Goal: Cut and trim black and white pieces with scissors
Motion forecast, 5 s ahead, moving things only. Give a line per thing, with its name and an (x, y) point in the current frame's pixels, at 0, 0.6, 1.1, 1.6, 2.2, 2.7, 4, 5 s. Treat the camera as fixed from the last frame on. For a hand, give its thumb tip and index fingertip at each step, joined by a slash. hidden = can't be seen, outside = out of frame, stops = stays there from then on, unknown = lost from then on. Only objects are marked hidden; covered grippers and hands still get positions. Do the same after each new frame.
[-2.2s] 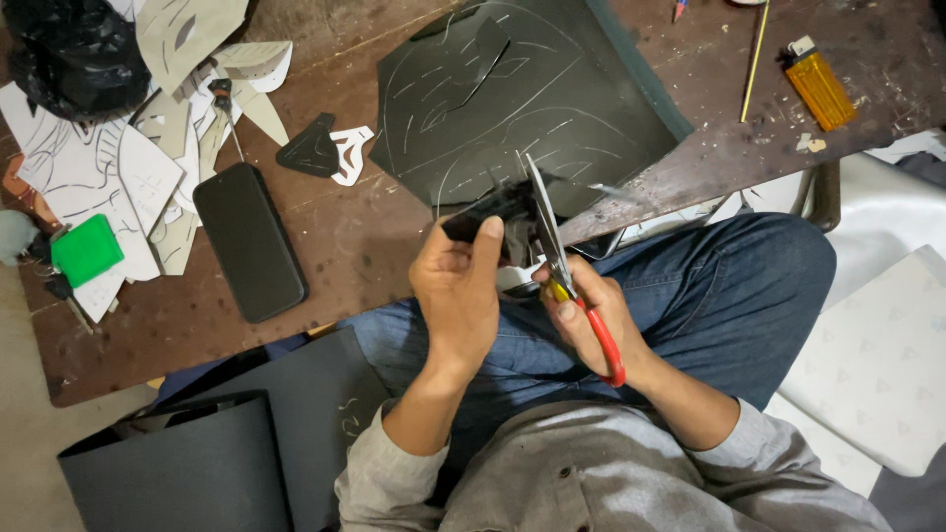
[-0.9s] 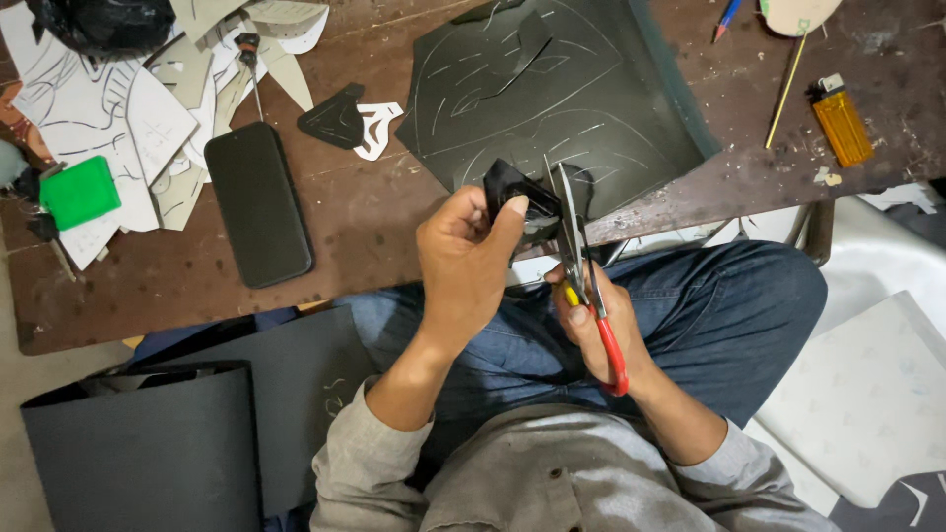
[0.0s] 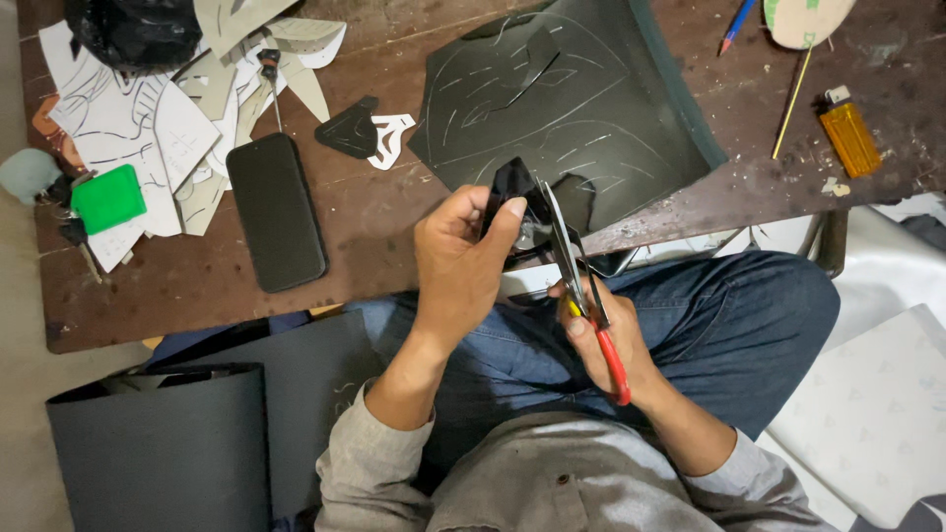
small glossy black cutout piece: (517, 199) (512, 206) (514, 208) (539, 240) (541, 238) (545, 242) (532, 230) (525, 225)
left hand: (522, 203)/(517, 220) (516, 211)/(506, 227) (517, 217)/(510, 231) (551, 249)/(546, 260) (547, 243)/(544, 250) (555, 251)/(554, 257) (548, 235)/(547, 237) (538, 231)/(536, 243)

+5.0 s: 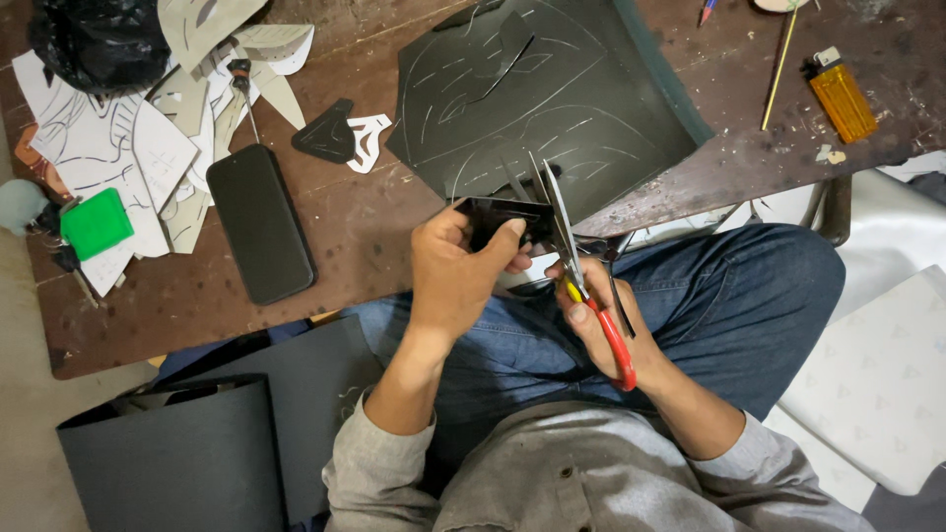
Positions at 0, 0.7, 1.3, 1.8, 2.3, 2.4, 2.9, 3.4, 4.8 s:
scissors with red and yellow handles: (576, 275) (571, 282) (567, 281) (571, 282) (573, 297) (576, 306) (562, 346) (540, 360) (574, 359)
small glossy black cutout piece: (507, 219) (495, 202) (490, 198) (480, 193) (303, 133) (316, 144) stops
left hand: (519, 224)/(519, 236) (505, 211)/(498, 225) (499, 210)/(492, 217) (489, 209)/(481, 211) (293, 121)/(245, 99) (281, 144)/(217, 124) outside/(626, 526) (555, 394)/(573, 398) (539, 145)/(563, 125)
right hand: (570, 305)/(548, 277) (565, 310)/(545, 282) (565, 309)/(546, 283) (571, 315)/(550, 296) (576, 338)/(554, 312) (575, 341)/(555, 315) (556, 370)/(551, 342) (541, 387)/(542, 361) (560, 379)/(560, 346)

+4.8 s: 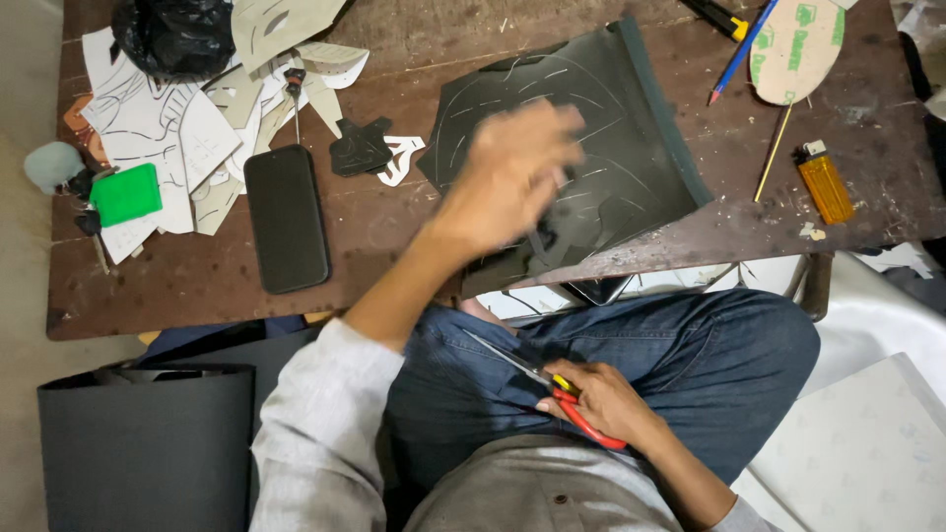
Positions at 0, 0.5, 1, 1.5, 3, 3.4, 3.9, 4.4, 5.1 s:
scissors with red and yellow handles: (554, 389) (564, 392) (565, 372) (568, 342) (568, 328) (570, 313) (572, 310) (576, 295) (583, 285)
glossy black sheet with traced mask outlines: (584, 160) (560, 168) (472, 107) (486, 136) (517, 156) (530, 166) (535, 170) (542, 182) (551, 209)
left hand: (550, 180)/(574, 165) (499, 120)/(492, 93) (380, 122)/(369, 82) (421, 192)/(414, 190) (455, 231)/(448, 226) (464, 237)/(458, 230) (467, 237)/(461, 231) (468, 252)/(463, 248) (491, 269)/(485, 264)
right hand: (539, 407)/(543, 375) (545, 411)/(549, 378) (564, 406)/(542, 353) (556, 376)/(541, 318) (557, 349)/(542, 349) (562, 340)/(544, 322) (568, 332)/(544, 329) (573, 320)/(547, 304) (578, 308)/(549, 297)

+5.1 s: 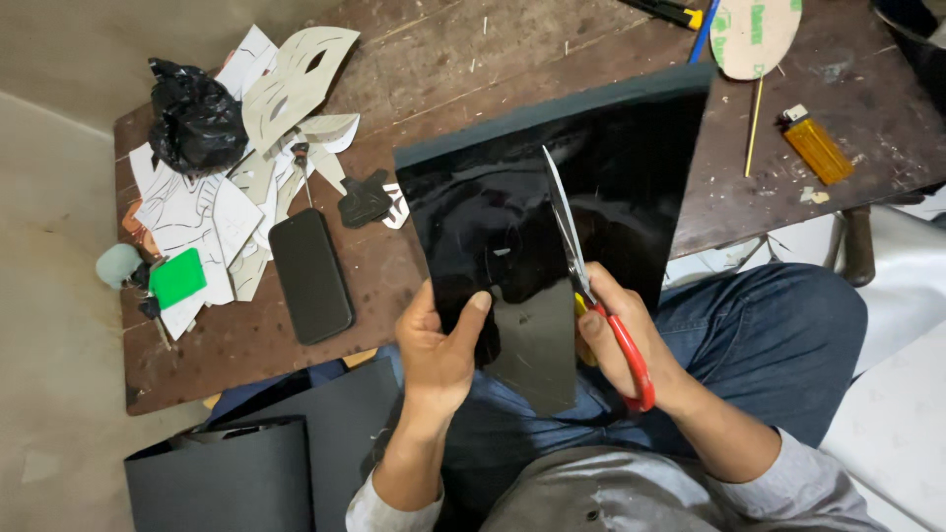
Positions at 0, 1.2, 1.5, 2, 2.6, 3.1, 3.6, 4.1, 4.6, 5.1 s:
scissors with red and yellow handles: (585, 288) (682, 220) (716, 224) (865, 245) (801, 255) (662, 299) (595, 340) (587, 333) stops
glossy black sheet with traced mask outlines: (547, 222) (535, 325) (548, 246) (658, 223) (648, 216) (480, 193) (464, 204) (471, 214) stops
black sheet section with traced lines: hidden (575, 161) (575, 161) (542, 110) (487, 109) stops
left hand: (493, 288)/(486, 284) (464, 315)/(482, 268) (568, 364)/(600, 304) (535, 212)/(549, 176) (609, 360)/(606, 338) (531, 252)/(525, 245) (515, 254)/(506, 240) (518, 272)/(512, 260) stops
right hand: (583, 311)/(557, 305) (615, 254)/(642, 206) (655, 228)/(686, 202) (782, 244)/(831, 198) (710, 260)/(757, 205) (651, 328)/(631, 273) (579, 379)/(571, 313) (571, 369)/(564, 309) (569, 380)/(558, 309) (569, 365)/(560, 312)

